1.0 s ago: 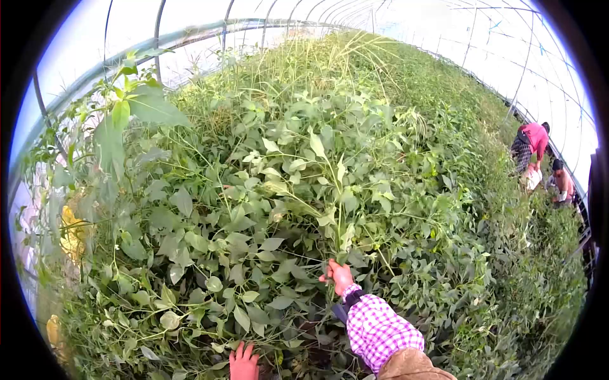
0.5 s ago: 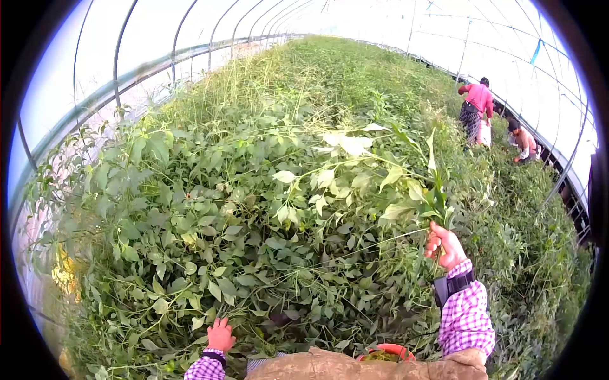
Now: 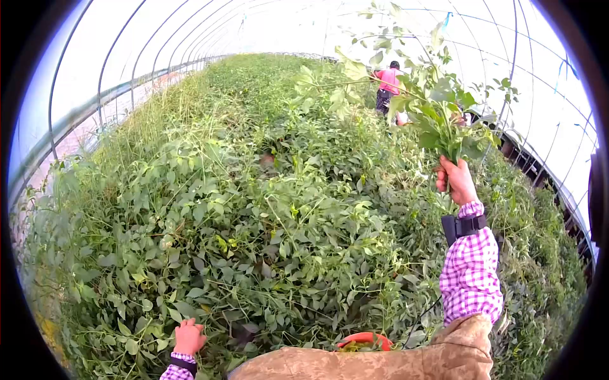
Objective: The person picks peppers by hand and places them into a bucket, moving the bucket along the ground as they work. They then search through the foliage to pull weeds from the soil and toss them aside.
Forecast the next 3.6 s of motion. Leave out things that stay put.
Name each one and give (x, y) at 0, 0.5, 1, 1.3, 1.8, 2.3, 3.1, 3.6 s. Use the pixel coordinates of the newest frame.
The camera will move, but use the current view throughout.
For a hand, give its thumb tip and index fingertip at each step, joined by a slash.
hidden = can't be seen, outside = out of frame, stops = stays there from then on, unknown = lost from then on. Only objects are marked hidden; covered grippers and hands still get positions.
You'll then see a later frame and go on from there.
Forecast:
large leafy weed with pale broad leaves: (428, 104) (269, 211) (221, 208) (210, 177) (288, 226) (248, 259) hidden hidden
left hand: (207, 336)/(204, 326) (268, 250)/(263, 246) (258, 249)/(257, 246) (226, 241)/(217, 236) (245, 278)/(229, 239) (292, 303)/(310, 281) (133, 293)/(129, 274) (172, 325)/(169, 311)
right hand: (440, 155)/(438, 161) (300, 285)/(302, 276) (264, 316)/(267, 307) (273, 303)/(269, 282) (288, 320)/(285, 308) (299, 325)/(297, 316) (277, 307)/(276, 298) (300, 209)/(298, 202)

